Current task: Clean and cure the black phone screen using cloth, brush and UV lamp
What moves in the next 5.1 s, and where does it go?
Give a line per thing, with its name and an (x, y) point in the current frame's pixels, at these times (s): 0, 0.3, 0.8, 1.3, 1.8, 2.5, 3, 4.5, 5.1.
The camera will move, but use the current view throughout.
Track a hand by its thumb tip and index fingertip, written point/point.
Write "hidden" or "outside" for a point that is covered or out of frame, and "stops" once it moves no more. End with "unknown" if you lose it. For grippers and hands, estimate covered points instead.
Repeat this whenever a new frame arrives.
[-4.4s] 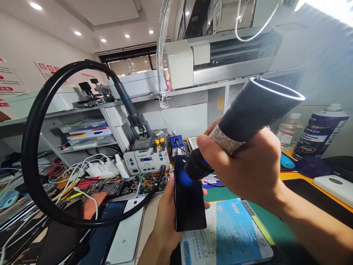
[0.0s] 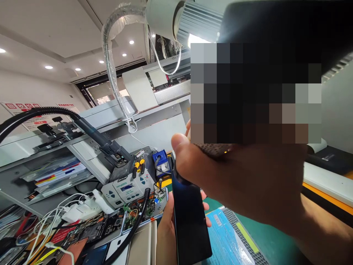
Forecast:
black UV flashlight: (223, 125) (209, 126) (200, 127) (202, 127) (202, 129) (202, 133) (196, 132) (211, 132) (209, 130)
black phone screen with copper back: (191, 217) (191, 225) (192, 223) (193, 224) (193, 226) (192, 227) (187, 222) (180, 221) (179, 218)
left hand: (174, 190)/(196, 193) (182, 196)/(191, 189) (172, 197)/(206, 203) (173, 200)/(204, 204) (172, 200)/(203, 204) (171, 198)/(204, 205) (168, 195)/(196, 194) (161, 200)/(189, 199) (161, 198)/(187, 193)
right hand: (192, 134)/(199, 128) (172, 149)/(187, 134) (176, 139)/(207, 156) (178, 133)/(209, 149) (173, 138)/(213, 158) (174, 145)/(215, 155) (172, 142)/(211, 158) (185, 141)/(205, 146) (187, 144)/(193, 138)

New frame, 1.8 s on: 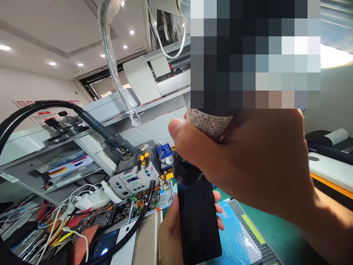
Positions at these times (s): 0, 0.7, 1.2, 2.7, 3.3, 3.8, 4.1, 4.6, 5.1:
black UV flashlight: (212, 114) (213, 117) (204, 118) (223, 116) (221, 115) (183, 166) (168, 187) (165, 154) (159, 153)
black phone screen with copper back: (199, 217) (198, 219) (193, 213) (186, 213) (184, 210) (174, 207) (167, 206) (158, 203) (146, 204)
left hand: (178, 192)/(209, 196) (176, 190)/(211, 198) (173, 187)/(202, 186) (166, 192)/(194, 191) (166, 190)/(192, 185) unknown
right hand: (178, 126)/(225, 146) (180, 133)/(228, 143) (177, 130)/(222, 146) (193, 128)/(215, 134) (194, 131)/(201, 125) (164, 181)/(190, 187) (151, 209)/(174, 207) (153, 156)/(166, 159) (157, 151)/(166, 148)

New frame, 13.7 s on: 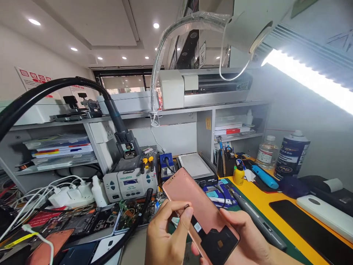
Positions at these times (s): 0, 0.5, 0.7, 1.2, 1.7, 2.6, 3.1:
black phone screen with copper back: (200, 216) (197, 217) (195, 219) (198, 224) (200, 227) (200, 228) (203, 225)
left hand: (191, 209)/(191, 210) (182, 203)/(182, 203) (180, 202)/(181, 204) (188, 211)/(192, 215) (191, 215)/(194, 217) (190, 209)/(193, 218) (204, 238)/(203, 229)
right hand: (219, 210)/(193, 228) (218, 215)/(189, 224) (216, 212)/(193, 239) (202, 248)/(191, 235) (207, 246)/(207, 243) (200, 225)/(202, 238) (203, 219)/(200, 227)

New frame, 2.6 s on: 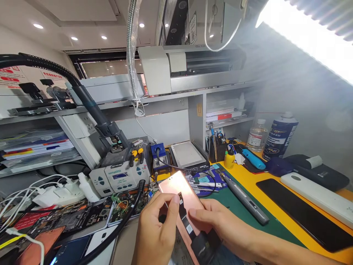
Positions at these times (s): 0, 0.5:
left hand: (179, 199)/(182, 206) (193, 223)/(192, 215)
right hand: (188, 213)/(191, 224) (192, 207)/(188, 214)

